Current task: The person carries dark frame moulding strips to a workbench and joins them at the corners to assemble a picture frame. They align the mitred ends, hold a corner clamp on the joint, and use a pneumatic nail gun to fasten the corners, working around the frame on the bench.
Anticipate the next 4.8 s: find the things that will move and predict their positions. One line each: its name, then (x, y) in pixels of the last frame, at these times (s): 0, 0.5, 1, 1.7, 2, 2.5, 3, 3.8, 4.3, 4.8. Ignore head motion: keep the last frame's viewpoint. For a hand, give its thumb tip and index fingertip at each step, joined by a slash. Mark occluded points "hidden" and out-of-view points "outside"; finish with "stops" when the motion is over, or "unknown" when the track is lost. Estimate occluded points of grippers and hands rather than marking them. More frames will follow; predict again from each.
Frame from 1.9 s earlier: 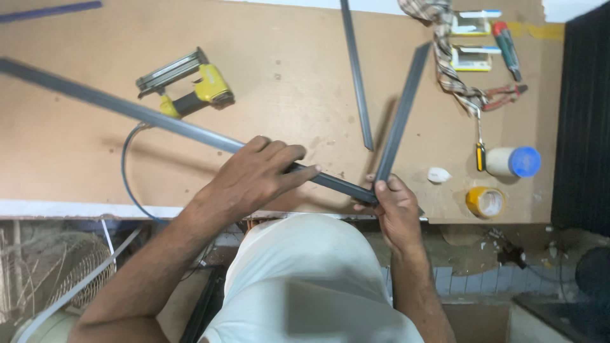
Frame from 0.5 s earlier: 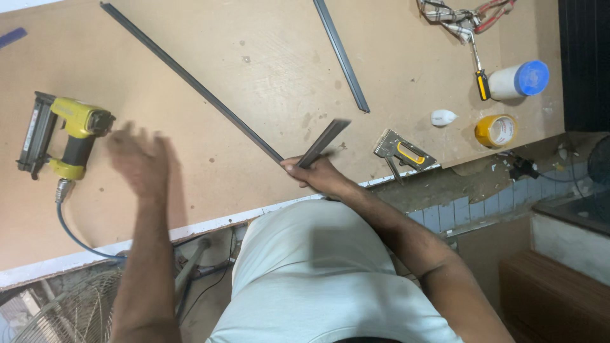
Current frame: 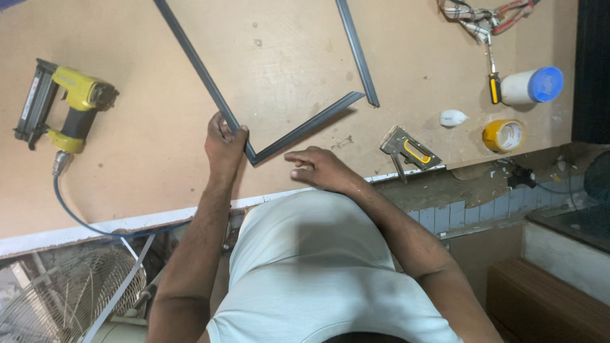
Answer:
L-shaped dark frame moulding: (212, 91) (206, 82) (218, 87) (237, 70) (246, 64) (253, 65) (254, 64) (258, 64) (267, 68) (252, 75)
left hand: (246, 119)/(224, 102) (225, 110)/(210, 94) (235, 110)/(220, 95) (257, 98)/(241, 83) (264, 97)/(244, 77) (367, 115)/(364, 93) (371, 107)/(372, 95) (384, 102)/(382, 79) (387, 100)/(388, 77) (375, 103)/(373, 85)
right hand: (288, 172)/(284, 151) (350, 163)/(357, 150) (338, 144)/(359, 113) (366, 111)/(370, 104) (372, 105)/(377, 100) (374, 102)/(377, 95) (375, 104)/(374, 97) (376, 97)/(377, 93) (394, 112)/(398, 98) (438, 109)/(463, 93)

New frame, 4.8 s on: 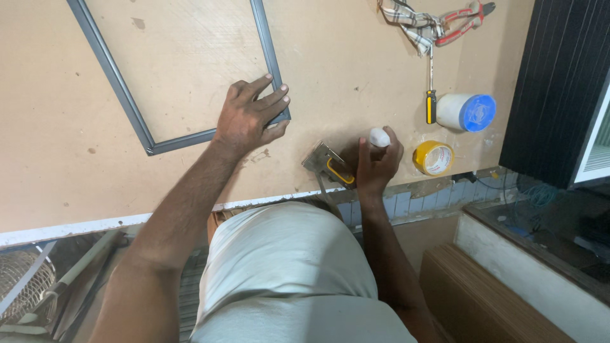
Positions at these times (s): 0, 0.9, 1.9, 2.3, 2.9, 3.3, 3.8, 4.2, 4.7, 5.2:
L-shaped dark frame moulding: (113, 76) (114, 66) (119, 44) (116, 37) (108, 51) stops
small white glue bottle: (379, 138) (335, 112) (341, 113) (341, 113) (341, 113) (329, 119) (309, 127) stops
right hand: (362, 132)/(389, 117) (327, 112)/(338, 96) (298, 116)/(299, 111) (297, 118)/(298, 100) (329, 130)/(351, 128) (325, 120)/(330, 108) (305, 130)/(309, 115) stops

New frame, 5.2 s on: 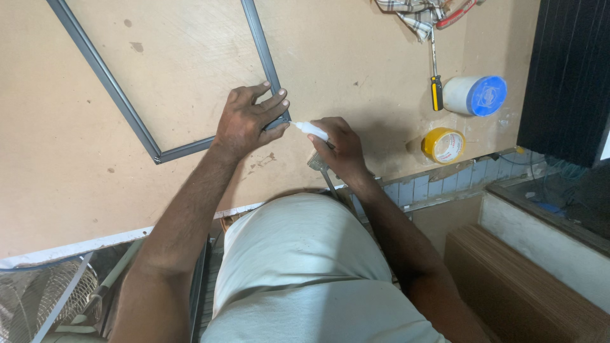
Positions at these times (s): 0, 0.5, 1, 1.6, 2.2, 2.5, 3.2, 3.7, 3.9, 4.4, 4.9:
L-shaped dark frame moulding: (111, 85) (111, 83) (111, 82) (111, 82) (110, 81) (109, 80) (107, 82) (102, 72) (105, 70) (101, 68) (98, 74)
small white glue bottle: (313, 131) (312, 131) (309, 128) (308, 128) (315, 131) (309, 129) (366, 100) (360, 100) stops
right hand: (307, 134)/(310, 118) (307, 134)/(309, 119) (305, 132)/(308, 116) (306, 131)/(308, 116) (310, 135)/(314, 118) (306, 135)/(309, 119) (360, 97)/(371, 81) (324, 132)/(330, 122) (297, 129)/(298, 116) (296, 125)/(293, 121) (295, 126)/(293, 122)

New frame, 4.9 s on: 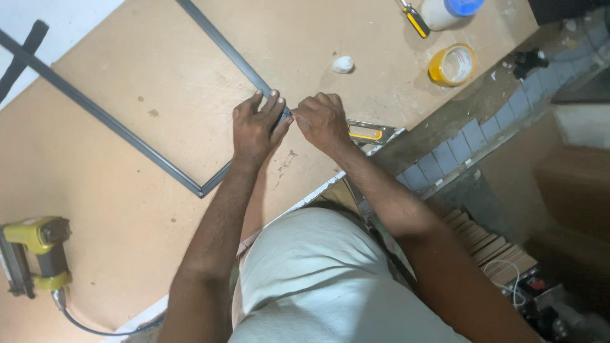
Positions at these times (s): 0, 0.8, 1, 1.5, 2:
L-shaped dark frame moulding: (127, 135) (129, 147) (129, 145) (142, 150) (130, 150)

